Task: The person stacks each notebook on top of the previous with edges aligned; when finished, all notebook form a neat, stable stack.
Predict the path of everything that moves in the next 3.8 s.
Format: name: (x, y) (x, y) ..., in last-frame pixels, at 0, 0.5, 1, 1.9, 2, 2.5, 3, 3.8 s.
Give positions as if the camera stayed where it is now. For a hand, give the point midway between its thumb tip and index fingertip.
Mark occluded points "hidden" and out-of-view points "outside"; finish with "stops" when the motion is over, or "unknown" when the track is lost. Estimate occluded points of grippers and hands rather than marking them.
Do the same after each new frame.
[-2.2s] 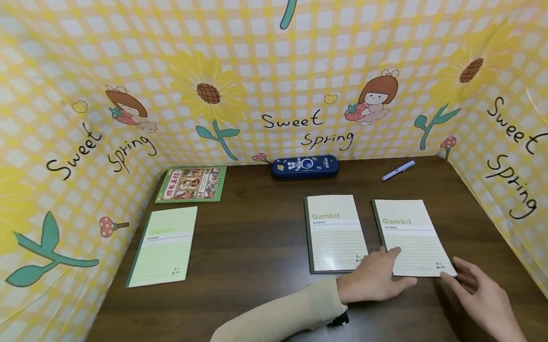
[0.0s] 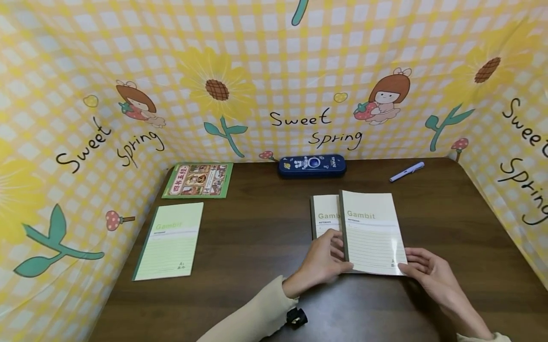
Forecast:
cream Gambit notebook with dark spine: (372, 232) (351, 228) (345, 230) stops
left hand: (338, 249) (319, 245) (313, 247) (313, 256) (313, 256) (312, 259) (312, 259) (300, 254)
right hand: (389, 256) (368, 248) (361, 250) (357, 254) (356, 256) (355, 256) (354, 257) (341, 245)

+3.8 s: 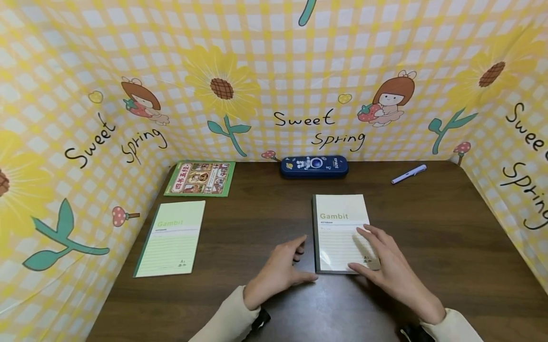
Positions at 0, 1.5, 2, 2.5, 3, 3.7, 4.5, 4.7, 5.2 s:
light green Gambit notebook: (171, 237) (171, 237) (171, 237) (172, 237) (183, 240) (217, 238) (245, 234) stops
left hand: (302, 254) (176, 251) (157, 258) (160, 264) (175, 268) (212, 276) (246, 281) (247, 281) (224, 254)
right hand: (342, 246) (218, 285) (192, 278) (183, 278) (200, 279) (233, 276) (262, 271) (261, 270) (260, 256)

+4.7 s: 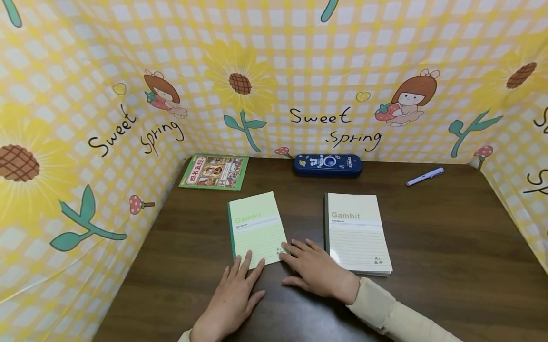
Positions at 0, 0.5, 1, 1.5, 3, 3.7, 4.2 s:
light green Gambit notebook: (257, 229) (258, 231) (258, 230) (260, 237) (308, 231) (345, 228) (359, 228)
left hand: (257, 274) (236, 247) (228, 243) (222, 247) (271, 243) (307, 238) (322, 238)
right hand: (272, 265) (272, 251) (279, 243) (282, 243) (324, 243) (358, 242) (373, 243)

